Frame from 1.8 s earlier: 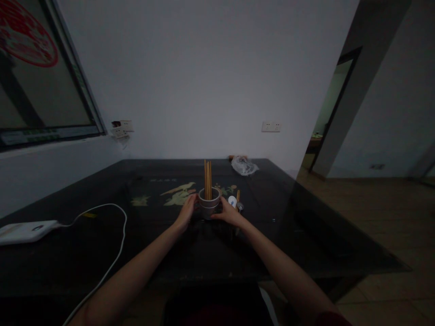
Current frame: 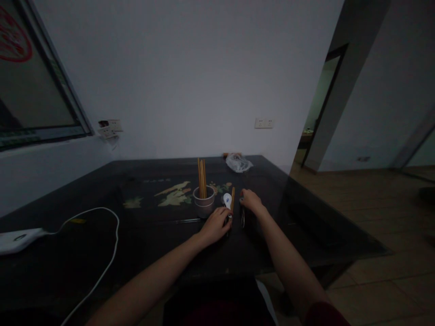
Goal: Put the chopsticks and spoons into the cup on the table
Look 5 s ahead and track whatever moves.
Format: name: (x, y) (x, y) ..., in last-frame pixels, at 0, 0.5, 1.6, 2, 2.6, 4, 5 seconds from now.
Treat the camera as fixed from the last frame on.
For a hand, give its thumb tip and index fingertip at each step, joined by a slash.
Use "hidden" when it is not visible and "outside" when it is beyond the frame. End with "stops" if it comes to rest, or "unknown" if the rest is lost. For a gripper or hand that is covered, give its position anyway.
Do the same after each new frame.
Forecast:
bunch of wooden chopsticks: (232, 202) (232, 202) (235, 206) (237, 208) (238, 207) (238, 209) (226, 194)
left hand: (230, 222)/(235, 215) (231, 223)/(235, 214) (232, 225)/(235, 215) (233, 225)/(236, 216) (233, 227)/(236, 219) (232, 224)/(237, 214) (229, 205)/(231, 204)
right hand: (242, 201)/(241, 196) (235, 196)/(234, 194) (234, 198)/(232, 198) (236, 199)/(234, 198) (240, 193)/(240, 193) (237, 199)/(237, 195) (225, 191)/(227, 187)

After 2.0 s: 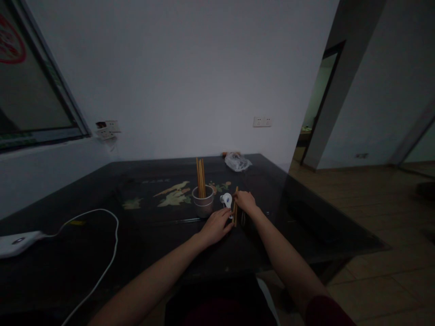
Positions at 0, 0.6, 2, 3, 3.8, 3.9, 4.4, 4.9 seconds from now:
bunch of wooden chopsticks: (236, 206) (237, 206) (237, 208) (225, 193) (233, 195) stops
left hand: (233, 224)/(235, 215) (232, 226)/(235, 218) (231, 223)/(236, 213) (229, 204)/(231, 203) (234, 213)/(236, 209) (234, 214)/(236, 209) (235, 218)/(235, 216) (235, 218)/(236, 217)
right hand: (236, 198)/(234, 197) (239, 192)/(239, 191) (236, 198)/(237, 194) (224, 190)/(226, 186) (233, 179)/(232, 178) (234, 179)/(233, 179) (230, 190)/(232, 190) (232, 188)/(230, 189)

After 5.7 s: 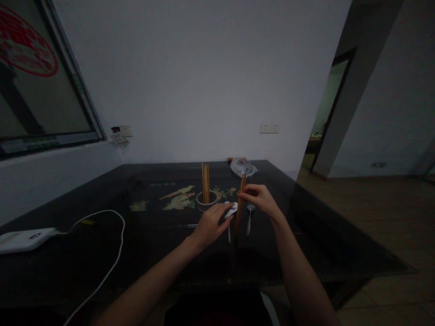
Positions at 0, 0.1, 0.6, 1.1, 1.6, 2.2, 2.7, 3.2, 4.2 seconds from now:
bunch of wooden chopsticks: (241, 203) (240, 203) (241, 203) (241, 199) (233, 171) (212, 171) (212, 181) (212, 185) (212, 185)
left hand: (231, 216)/(235, 204) (218, 207)/(222, 197) (212, 215)/(200, 195) (212, 216)/(206, 200) stops
right hand: (238, 195)/(240, 198) (238, 195)/(240, 198) (240, 192)/(243, 194) (242, 188)/(244, 189) (235, 162)/(236, 164) (210, 161)/(214, 164) (208, 176)/(210, 176) (209, 179)/(212, 182) (208, 182)/(209, 182)

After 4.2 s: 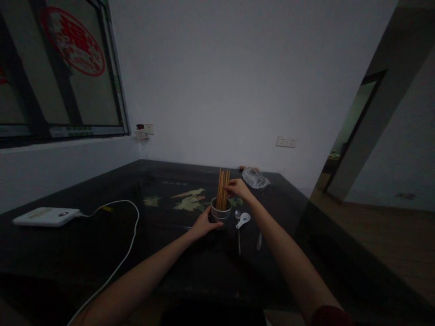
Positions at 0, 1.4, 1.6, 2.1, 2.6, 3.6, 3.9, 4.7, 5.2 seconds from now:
left hand: (223, 225)/(219, 207) (223, 225)/(219, 206) (223, 225)/(218, 206) (222, 221)/(218, 204) (215, 207)/(213, 197) (240, 230)/(245, 231) (252, 217)/(253, 218) (244, 222)/(245, 220) (244, 223)/(245, 218)
right hand: (223, 188)/(224, 189) (226, 189)/(225, 189) (233, 190)/(233, 191) (254, 208)/(252, 216) (254, 209)/(253, 216) (260, 207)/(258, 213) stops

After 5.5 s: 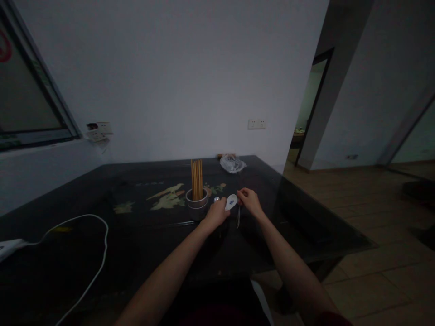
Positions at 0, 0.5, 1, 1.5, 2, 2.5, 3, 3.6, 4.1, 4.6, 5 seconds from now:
white ceramic soup spoon: (230, 203) (230, 203) (231, 206) (233, 206) (228, 199) (184, 179) (188, 186) (190, 190) (191, 192) stops
left hand: (228, 212)/(227, 206) (232, 208)/(230, 203) (229, 200)/(229, 205) (230, 199)/(230, 204) (225, 190)/(226, 197) (181, 176)/(181, 184) (185, 184)/(185, 190) (187, 188)/(186, 192) (187, 192)/(186, 192) (190, 192)/(190, 187) (185, 185)/(186, 182)
right hand: (237, 192)/(237, 196) (233, 191)/(233, 196) (232, 193)/(232, 197) (233, 192)/(232, 197) (238, 186)/(235, 195) (217, 194)/(217, 195) (196, 210)/(198, 189) stops

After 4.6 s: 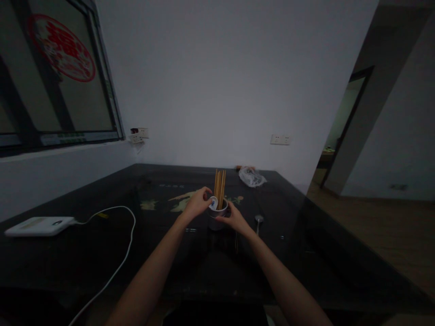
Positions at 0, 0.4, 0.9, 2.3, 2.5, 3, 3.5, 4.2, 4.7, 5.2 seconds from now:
short metal spoon: (258, 227) (258, 227) (258, 227) (258, 227) (258, 227) (258, 227) (259, 232) (260, 227) (245, 196) (223, 193)
left hand: (211, 200)/(211, 194) (208, 192)/(209, 190) (206, 203)/(209, 201) (206, 204)/(210, 202) (206, 202)/(210, 201) (208, 203)/(211, 202) (213, 205)/(211, 200) (223, 218)/(214, 202) stops
right hand: (215, 219)/(220, 199) (216, 220)/(221, 199) (217, 225)/(220, 200) (226, 222)/(224, 205) (235, 212)/(233, 206) (260, 218)/(263, 216) (257, 224)/(262, 221) (253, 221)/(257, 218) (254, 188)/(256, 191) (232, 193)/(233, 195)

